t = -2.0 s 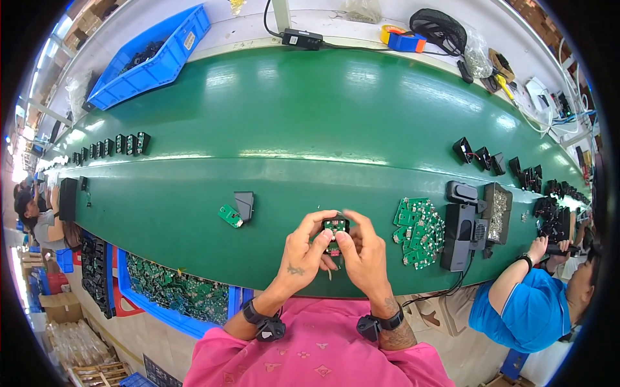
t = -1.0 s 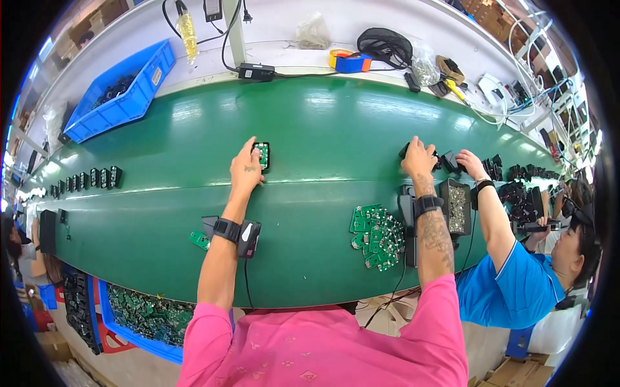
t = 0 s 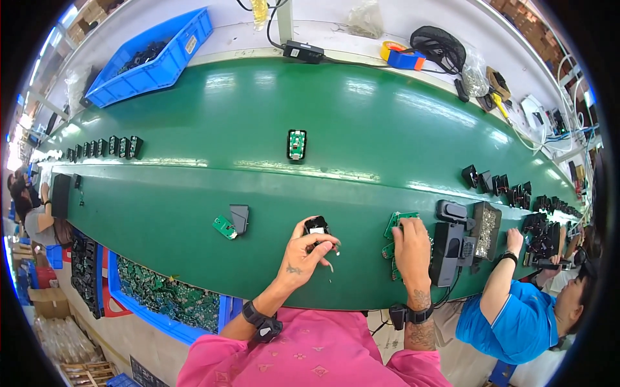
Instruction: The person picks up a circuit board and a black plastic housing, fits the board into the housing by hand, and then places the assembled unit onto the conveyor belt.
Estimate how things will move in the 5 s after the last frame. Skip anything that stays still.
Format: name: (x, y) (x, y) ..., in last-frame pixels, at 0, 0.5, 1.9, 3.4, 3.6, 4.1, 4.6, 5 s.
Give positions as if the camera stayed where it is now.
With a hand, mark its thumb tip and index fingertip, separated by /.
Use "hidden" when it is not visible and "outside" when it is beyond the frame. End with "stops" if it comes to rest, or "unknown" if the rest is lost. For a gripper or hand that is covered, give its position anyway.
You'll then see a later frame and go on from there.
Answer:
black plastic housing: (316, 232) (329, 237) (330, 250) (329, 264) (330, 262) (340, 259) (354, 266) (373, 263)
green circuit board: (405, 220) (361, 249) (337, 253) (336, 260) (337, 259) (331, 257) (319, 254) (330, 255)
left hand: (329, 246)/(334, 239) (338, 249)/(338, 245) (332, 262)/(335, 232) (326, 269)/(343, 243) (325, 270)/(342, 244) (324, 262)/(336, 241) (316, 263)/(314, 232) (324, 272)/(327, 239)
right hand: (396, 232)/(403, 224) (381, 236)/(374, 230) (345, 253)/(342, 245) (345, 271)/(347, 273) (344, 272)/(345, 273) (337, 265)/(342, 269) (334, 254)/(334, 251) (341, 255)/(334, 259)

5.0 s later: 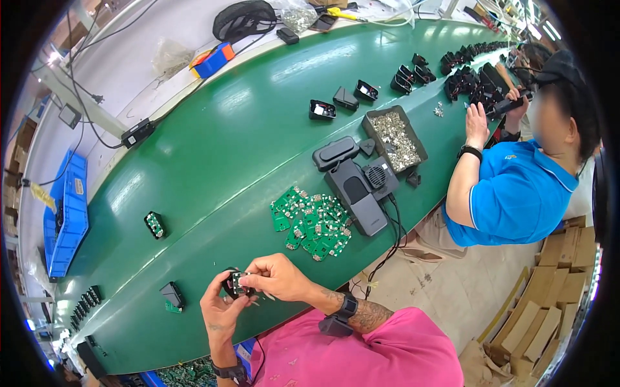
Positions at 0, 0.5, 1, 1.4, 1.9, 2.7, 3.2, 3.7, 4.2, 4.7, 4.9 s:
black plastic housing: (236, 283) (241, 260) (238, 257) (239, 259) (233, 269) (214, 277) (200, 261) (190, 197) (159, 222) stops
green circuit board: (239, 283) (241, 267) (239, 258) (239, 258) (234, 268) (214, 276) (202, 263) (190, 197) (160, 221) stops
black plastic housing: (322, 109) (322, 109) (322, 109) (322, 109) (322, 109) (322, 109) (322, 109) (310, 114) (236, 246) (230, 263) (230, 270)
left hand: (248, 299)/(230, 272) (242, 272)/(232, 253) (233, 272)/(222, 249) (234, 262)/(229, 246) (235, 266)/(232, 252) (221, 272)/(217, 260) (211, 255)/(205, 243) (189, 190)/(185, 185) (258, 259)/(233, 232) (245, 269)/(247, 262) (237, 266)/(247, 267)
right hand: (241, 280)/(244, 284) (246, 272)/(258, 279) (250, 264)/(263, 271) (248, 265)/(239, 240) (248, 270)/(237, 248) (234, 270)/(222, 252) (220, 250)/(211, 235) (321, 120)/(314, 96) (244, 260)/(248, 234) (275, 226)/(275, 212) (302, 196)/(301, 181)

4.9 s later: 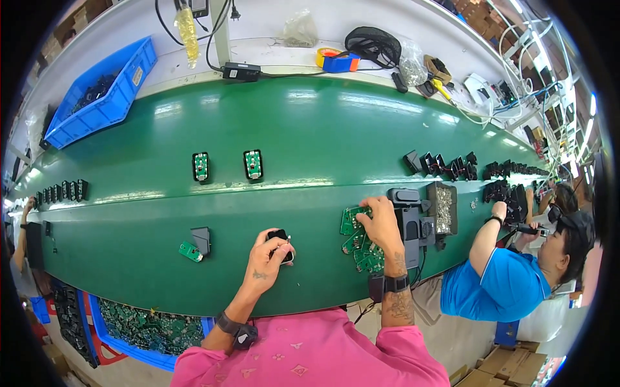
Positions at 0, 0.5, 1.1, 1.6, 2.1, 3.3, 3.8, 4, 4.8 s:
black plastic housing: (281, 246) (315, 262) (302, 257) (306, 235) (307, 236) (309, 233) (312, 233) (311, 235) (305, 232)
green circuit board: (361, 213) (331, 216) (308, 238) (307, 244) (305, 243) (311, 249) (314, 249) (313, 251) (306, 240)
left hand: (286, 245)/(291, 250) (318, 250)/(321, 261) (305, 240)/(310, 243) (305, 250)/(305, 220) (308, 245)/(306, 219) (308, 256)/(311, 229) (310, 257)/(319, 232) (307, 258)/(319, 234) (305, 246)/(304, 218)
right hand: (362, 215)/(368, 203) (333, 223)/(334, 207) (320, 246)/(313, 235) (316, 248)/(318, 234) (308, 250)/(305, 244) (320, 257)/(323, 256) (323, 257)/(326, 257) (322, 259)/(324, 258) (318, 246)/(323, 247)

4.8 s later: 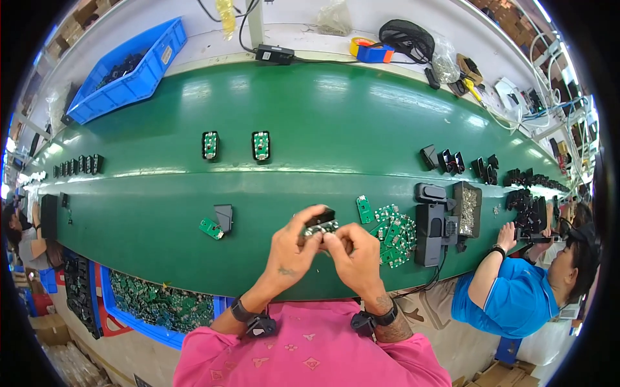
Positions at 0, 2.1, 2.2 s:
left hand: (318, 235)/(320, 204) (314, 222)/(313, 204) (314, 221)/(313, 203)
right hand: (332, 236)/(337, 238) (323, 221)/(320, 202) (321, 220)/(319, 200)

